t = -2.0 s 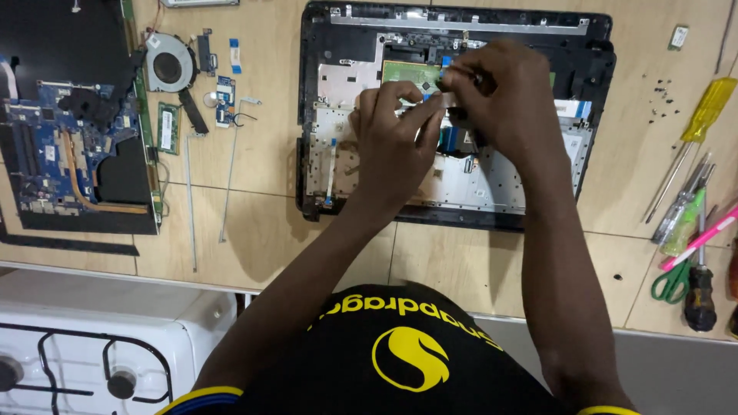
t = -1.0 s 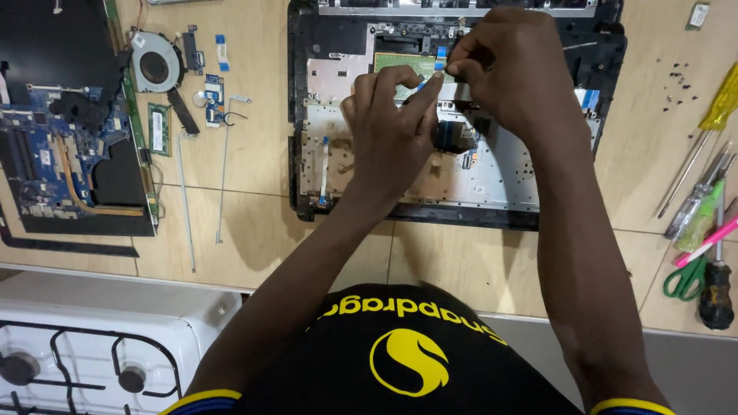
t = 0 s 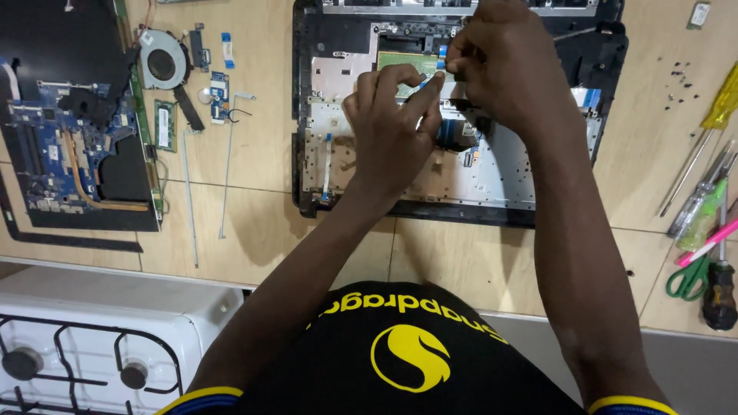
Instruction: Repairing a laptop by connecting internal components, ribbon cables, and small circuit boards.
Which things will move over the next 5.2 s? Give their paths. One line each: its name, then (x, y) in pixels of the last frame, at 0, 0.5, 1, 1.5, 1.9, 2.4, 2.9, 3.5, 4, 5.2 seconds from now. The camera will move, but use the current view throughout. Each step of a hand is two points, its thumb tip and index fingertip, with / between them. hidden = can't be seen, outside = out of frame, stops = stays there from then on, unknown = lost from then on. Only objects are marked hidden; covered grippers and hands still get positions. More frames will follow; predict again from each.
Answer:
metal tweezers: (521, 48) (523, 50) (535, 51) (548, 53) (538, 64) (527, 69) (486, 49) (475, 43) (469, 32) (459, 36)
left hand: (425, 97)/(442, 76) (428, 94)/(439, 74) (428, 77)/(436, 66) (401, 71)/(435, 67) (396, 86)/(438, 71) (437, 66)/(445, 50) (436, 49)/(448, 52) (429, 58)/(445, 49) (426, 64)/(438, 44) (422, 70)/(435, 59)
right hand: (463, 57)/(461, 66) (460, 55)/(460, 64) (476, 64)/(462, 63) (487, 75)/(472, 74) (471, 68)/(473, 86) (463, 56)/(464, 71) (462, 47)/(467, 53) (447, 44)/(453, 44) (450, 52)/(454, 43) (468, 49)/(458, 62)

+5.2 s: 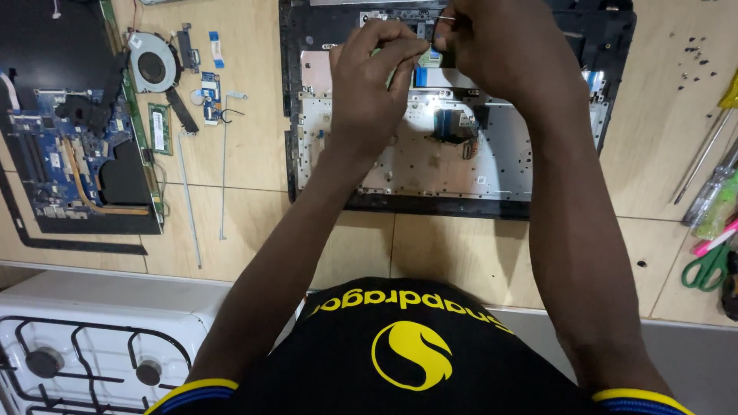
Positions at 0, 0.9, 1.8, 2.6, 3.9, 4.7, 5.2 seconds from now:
metal tweezers: (451, 20) (452, 16) (451, 16) (500, 18) (453, 31) (455, 48) (456, 59)
left hand: (413, 58)/(426, 46) (387, 83)/(427, 62) (392, 78)/(429, 62) (409, 64)/(433, 58) (401, 89)/(427, 53) (319, 82)/(314, 49) (379, 63)/(440, 26)
right hand: (461, 33)/(451, 48) (462, 42)/(450, 52) (460, 40)/(463, 46) (455, 43)/(454, 56) (441, 34)/(452, 52) (587, 62)/(595, 58) (456, 64)/(449, 28)

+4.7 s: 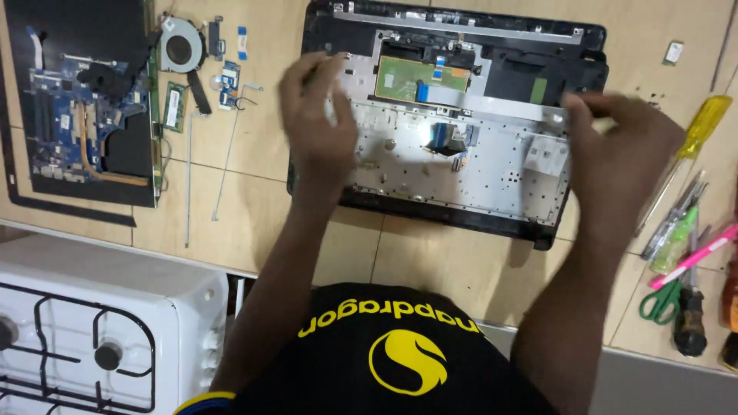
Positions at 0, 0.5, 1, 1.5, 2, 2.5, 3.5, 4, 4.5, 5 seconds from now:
metal tweezers: (458, 74) (458, 84) (482, 101) (502, 105) (494, 114) (491, 117) (486, 90) (500, 61) (506, 59) (508, 63)
left hand: (336, 84)/(337, 55) (390, 78)/(447, 53) (401, 97)/(439, 79) (402, 84)/(425, 69) (445, 47)/(450, 34) (467, 53)/(450, 50) (463, 69)/(453, 48) (463, 63)/(456, 43) (469, 64)/(450, 48) (463, 50)/(456, 46)
right hand: (567, 100)/(574, 98) (457, 88)/(454, 56) (456, 91)/(445, 59) (458, 98)/(444, 58) (454, 98)/(463, 66) (453, 94)/(476, 67) (481, 93)/(483, 73) (488, 68)/(500, 81) (481, 75)/(489, 84) (487, 67)/(488, 76)

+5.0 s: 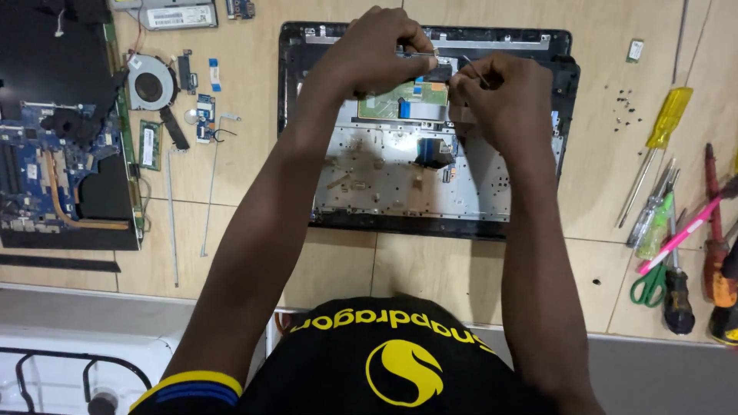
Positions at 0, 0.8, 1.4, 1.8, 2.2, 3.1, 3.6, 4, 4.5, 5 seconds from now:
metal tweezers: (479, 73) (512, 95) (512, 78) (511, 69) (503, 77) (487, 95) (487, 97) (485, 93) (483, 89) (518, 91)
left hand: (434, 63)/(426, 59) (439, 76)/(426, 55) (440, 76)/(431, 52) (438, 73)/(424, 61) (430, 67)/(428, 61) (426, 64)/(433, 50) (418, 76)/(434, 54) (446, 72)/(433, 54) (446, 73)/(431, 55) (462, 57)/(454, 61)
right hand: (458, 78)/(460, 87) (450, 85)/(453, 77) (454, 82)/(451, 82) (457, 77)/(448, 80) (450, 92)/(457, 87) (449, 87)/(446, 79) (441, 84)/(445, 77) (438, 77)/(442, 89) (443, 90)/(448, 80) (476, 77)/(478, 67)

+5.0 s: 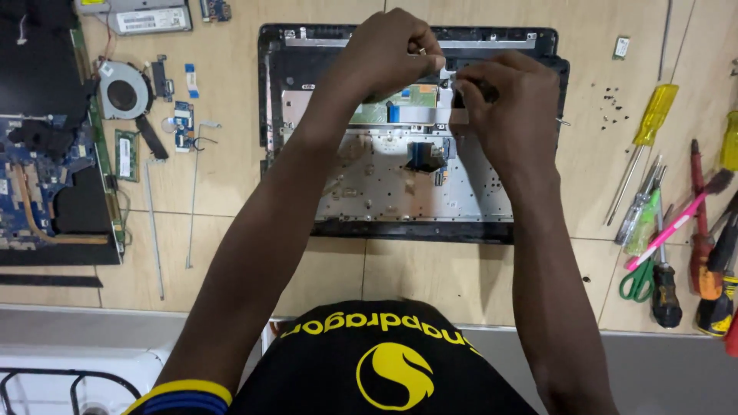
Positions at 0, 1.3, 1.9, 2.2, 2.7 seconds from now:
metal tweezers: (502, 96) (501, 102) (486, 100) (484, 106) (450, 91)
left hand: (445, 60)/(437, 65) (416, 83)/(428, 49) (436, 63)/(410, 58) (437, 64)/(428, 65) (432, 69)/(408, 41)
right hand: (459, 82)/(461, 72) (452, 92)/(449, 82) (439, 84)/(445, 78) (439, 89)/(442, 82) (440, 92)/(449, 93)

